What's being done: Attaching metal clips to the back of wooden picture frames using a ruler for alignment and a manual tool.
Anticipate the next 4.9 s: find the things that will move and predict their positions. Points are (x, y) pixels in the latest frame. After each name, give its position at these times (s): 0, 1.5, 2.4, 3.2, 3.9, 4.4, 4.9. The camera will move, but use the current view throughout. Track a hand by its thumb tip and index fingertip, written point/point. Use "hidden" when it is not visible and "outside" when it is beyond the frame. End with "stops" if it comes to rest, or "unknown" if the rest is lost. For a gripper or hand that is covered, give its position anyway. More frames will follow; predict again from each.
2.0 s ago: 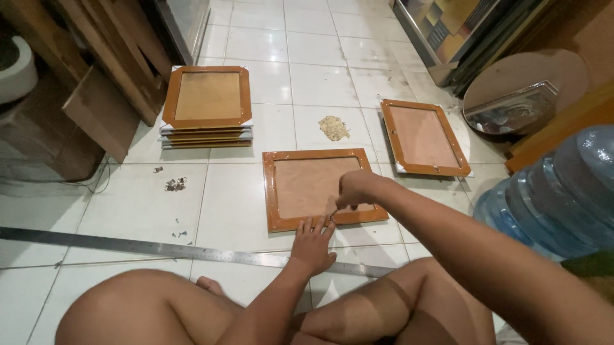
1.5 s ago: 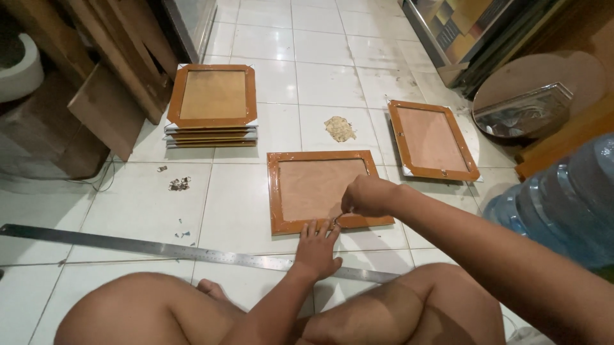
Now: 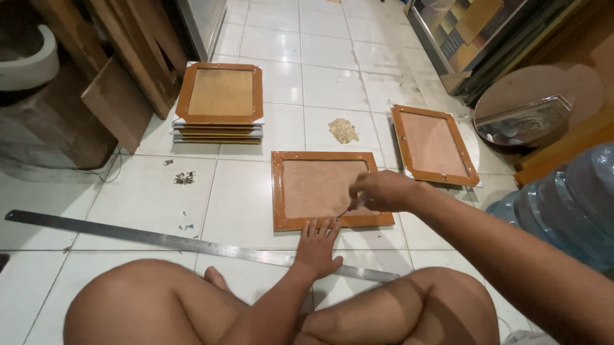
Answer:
right hand: (364, 206)/(356, 200) (342, 189)/(349, 191) (367, 201)/(368, 194) (339, 195)/(353, 198) (352, 206)/(345, 211) (365, 205)/(361, 192) (353, 197)/(347, 197)

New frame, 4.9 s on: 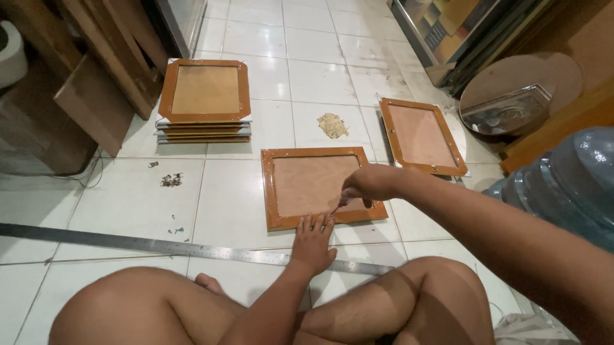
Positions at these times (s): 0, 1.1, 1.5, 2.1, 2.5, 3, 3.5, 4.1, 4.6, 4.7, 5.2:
right hand: (346, 194)/(340, 193) (353, 187)/(359, 196) (352, 187)/(355, 193) (351, 186)/(354, 191) (350, 206)/(343, 206) (350, 202)/(350, 199) (358, 201)/(344, 204) (351, 204)/(345, 202) (355, 209)/(344, 214) (350, 210)/(341, 210) (346, 203)/(358, 205)

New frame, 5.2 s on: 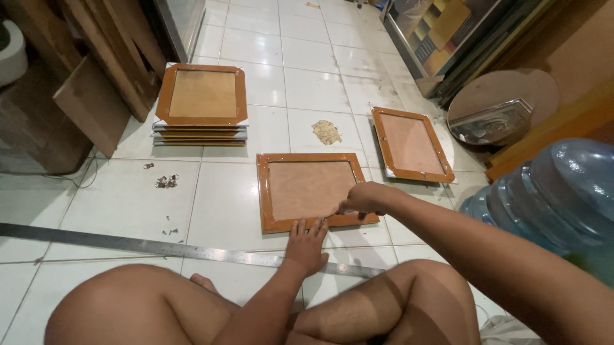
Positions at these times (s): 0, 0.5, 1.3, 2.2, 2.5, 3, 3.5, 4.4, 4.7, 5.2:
red-handled screwdriver: (342, 211) (337, 209) (336, 208) (337, 207) (338, 204) (335, 207) (343, 205) (331, 206) (333, 208) (342, 206)
right hand: (338, 206)/(351, 209) (350, 207)/(333, 213) (353, 202)/(336, 208) (343, 203)/(338, 202) (353, 202)/(334, 198) (345, 208)/(336, 209) (340, 193)/(347, 202) (328, 199)/(334, 204) (330, 204)/(336, 200) (344, 208)/(342, 205)

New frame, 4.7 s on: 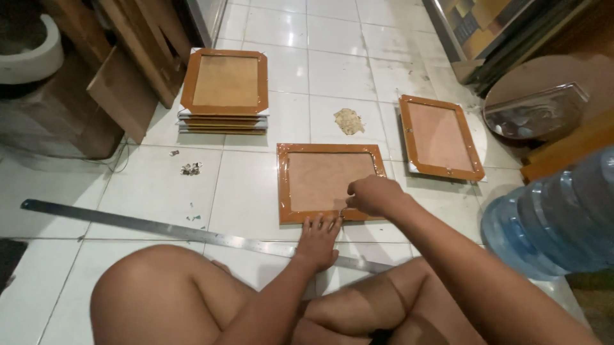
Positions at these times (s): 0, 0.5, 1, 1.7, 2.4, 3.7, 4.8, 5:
right hand: (346, 201)/(352, 196) (360, 207)/(358, 203) (370, 209)/(358, 210) (355, 197)/(359, 202) (356, 205)/(352, 202) (351, 202)/(354, 203) (347, 197)/(350, 199) (351, 208)/(356, 210)

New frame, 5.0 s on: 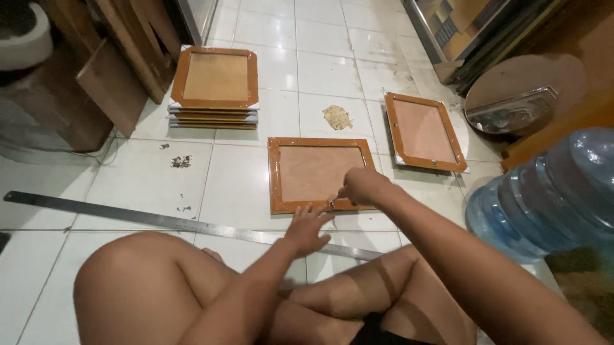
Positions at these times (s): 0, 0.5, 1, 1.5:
wooden picture frame: (323, 174) (323, 174) (326, 173) (330, 159)
red-handled screwdriver: (342, 193) (419, 208) (362, 199) (364, 179)
left hand: (329, 237)/(334, 216) (242, 183)/(237, 169) (273, 197)/(278, 176) (288, 198)/(294, 172)
right hand: (339, 195)/(345, 198) (400, 214)/(411, 210) (352, 213)/(352, 215) (363, 192)/(359, 183)

